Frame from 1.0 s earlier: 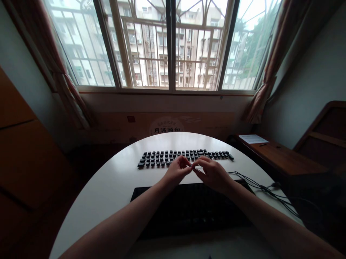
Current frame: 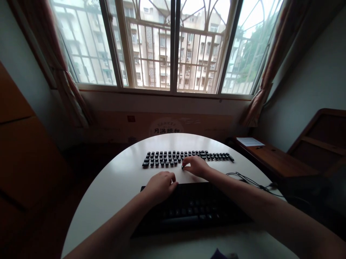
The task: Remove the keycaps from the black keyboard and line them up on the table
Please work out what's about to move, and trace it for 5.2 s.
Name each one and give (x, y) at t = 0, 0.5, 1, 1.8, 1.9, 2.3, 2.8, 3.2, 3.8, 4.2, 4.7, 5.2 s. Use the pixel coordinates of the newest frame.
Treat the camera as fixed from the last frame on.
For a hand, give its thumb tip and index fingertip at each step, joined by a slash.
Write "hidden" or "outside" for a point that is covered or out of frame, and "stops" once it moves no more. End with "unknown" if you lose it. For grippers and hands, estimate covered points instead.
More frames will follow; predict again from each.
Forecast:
wire keycap puller: hidden hidden hidden (207, 158) (208, 166) (205, 178) (202, 186) (201, 195) (207, 186) (206, 179) (206, 177) (210, 175)
left hand: (176, 183)/(175, 185) (176, 183)/(175, 186) (177, 183)/(175, 187) (178, 185)/(176, 187) (178, 186)/(176, 188) (181, 188)/(181, 185) (184, 196)/(186, 185) (185, 195)/(186, 185) (183, 194)/(187, 184) (188, 194)/(194, 192) (192, 198)/(195, 198) (189, 190)/(192, 190)
right hand: (185, 168)/(183, 167) (183, 165)/(180, 164) (182, 164)/(179, 162) (206, 144)/(198, 158) (208, 154)/(202, 166) (201, 181)/(200, 184) (196, 191)/(198, 195) (194, 205)/(197, 204) (199, 190)/(200, 192) (202, 181)/(200, 185) (202, 178)/(200, 185) (204, 174)/(205, 181)

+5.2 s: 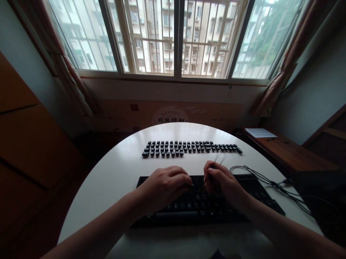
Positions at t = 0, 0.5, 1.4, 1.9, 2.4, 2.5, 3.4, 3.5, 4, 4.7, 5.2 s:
wire keycap puller: (213, 170) hidden hidden hidden hidden hidden (221, 167) (214, 170) (211, 179) (211, 187) (216, 178)
black keycap: (192, 185) (193, 180) (187, 156) (186, 155) stops
left hand: (188, 186)/(191, 186) (191, 187)/(194, 186) (171, 182)/(166, 180) (171, 185)/(166, 182) (171, 185)/(167, 182) (172, 185)/(168, 182) (177, 187)/(171, 186) (182, 190)/(178, 187) (188, 192)/(193, 177) (187, 193)/(192, 177) (189, 191)/(197, 181)
right hand: (206, 168)/(207, 176) (202, 180)/(194, 180) (187, 157)/(186, 157) (187, 157)/(185, 154) (187, 155)/(186, 153) (187, 155)/(186, 153) (226, 155)/(214, 165) (217, 169)/(209, 170) (204, 181)/(206, 187) (200, 197)/(204, 198) (214, 179)/(211, 184)

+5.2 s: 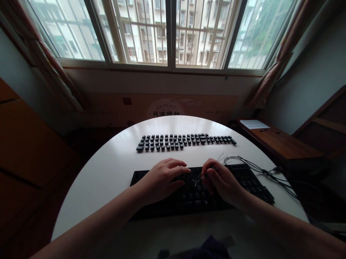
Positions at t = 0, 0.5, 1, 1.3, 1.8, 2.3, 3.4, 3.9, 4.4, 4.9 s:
wire keycap puller: (210, 169) (208, 174) (214, 168) (217, 170) (211, 181) hidden hidden hidden (221, 156) (212, 169)
black keycap: (194, 181) (194, 192) (190, 179) (192, 179) (194, 182) (190, 153) (186, 147) stops
left hand: (184, 183)/(191, 174) (191, 193)/(195, 192) (185, 181)/(189, 181) (186, 182)/(191, 181) (190, 187)/(194, 185) (172, 168)/(175, 166) (170, 178)/(167, 180) (170, 177)/(167, 179) (171, 176)/(167, 178) (176, 176)/(171, 176)
right hand: (207, 171)/(205, 176) (208, 171)/(203, 179) (212, 161)/(210, 173) (215, 170)/(211, 178) (196, 189)/(198, 187) (192, 155)/(190, 150) (187, 148)/(185, 147) (191, 134)/(189, 136) (222, 151)/(216, 157) (211, 164)/(207, 173)

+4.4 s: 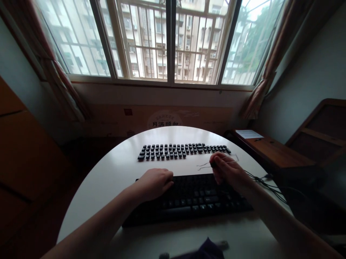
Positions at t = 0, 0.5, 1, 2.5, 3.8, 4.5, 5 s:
wire keycap puller: (215, 163) (208, 175) (207, 176) (214, 174) (215, 179) hidden hidden
black keycap: hidden hidden hidden (200, 180) (196, 187) (196, 180) (188, 156)
left hand: (171, 183)/(168, 185) (175, 182)/(171, 183) (189, 187)/(188, 174) (189, 187)/(193, 175) (191, 192)/(198, 189) (189, 183)/(191, 183) (185, 182)/(183, 184)
right hand: (216, 159)/(211, 164) (207, 170)/(204, 180) (205, 174)/(204, 184) (217, 166)/(212, 175) (216, 178)/(207, 181) (199, 182)/(197, 179) (189, 156)/(188, 155)

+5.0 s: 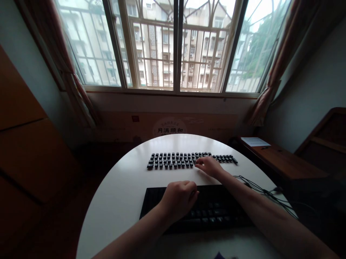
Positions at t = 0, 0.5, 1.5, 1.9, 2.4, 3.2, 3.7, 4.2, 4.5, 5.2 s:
wire keycap puller: hidden hidden hidden hidden (227, 185) (221, 189) (222, 197) (223, 194) (227, 192) (225, 195)
black keycap: hidden hidden hidden hidden hidden hidden hidden hidden (214, 199) (218, 211)
left hand: (195, 193)/(193, 195) (195, 194)/(193, 196) (195, 195)/(194, 197) (194, 199)/(192, 200) (202, 212)/(200, 212) (203, 213)/(206, 208) (204, 213)/(205, 209) (203, 214)/(206, 207) (203, 214)/(206, 207) (215, 216)/(216, 214)
right hand: (196, 165)/(196, 164) (198, 166)/(197, 164) (198, 163)/(197, 162) (206, 148)/(202, 153) (228, 180)/(222, 184) (218, 190)/(218, 194) (214, 203)/(216, 203) (218, 195)/(219, 198) (226, 190)/(224, 194) (226, 188)/(222, 197)

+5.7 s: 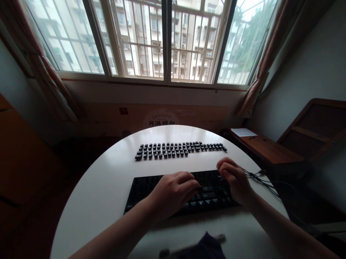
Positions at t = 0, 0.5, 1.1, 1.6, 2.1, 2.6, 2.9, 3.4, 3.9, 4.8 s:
wire keycap puller: (224, 176) (213, 187) hidden hidden hidden hidden hidden hidden (224, 160) (215, 173)
black keycap: (201, 189) (200, 188) (193, 154) stops
left hand: (195, 188)/(199, 188) (197, 191)/(199, 190) (181, 182)/(178, 184) (180, 184)/(178, 186) (180, 184)/(178, 186) (180, 184)/(178, 186) (181, 184)/(178, 186) (181, 183)/(178, 184) (190, 190)/(191, 187) (196, 196)/(197, 184)
right hand: (223, 169)/(224, 180) (201, 194)/(198, 190) (195, 156)/(195, 155) (192, 157)/(191, 154) (193, 155)/(190, 154) (192, 154)/(189, 153) (193, 154)/(190, 152) (193, 144)/(193, 147) (224, 146)/(214, 156) (211, 175)/(212, 181)

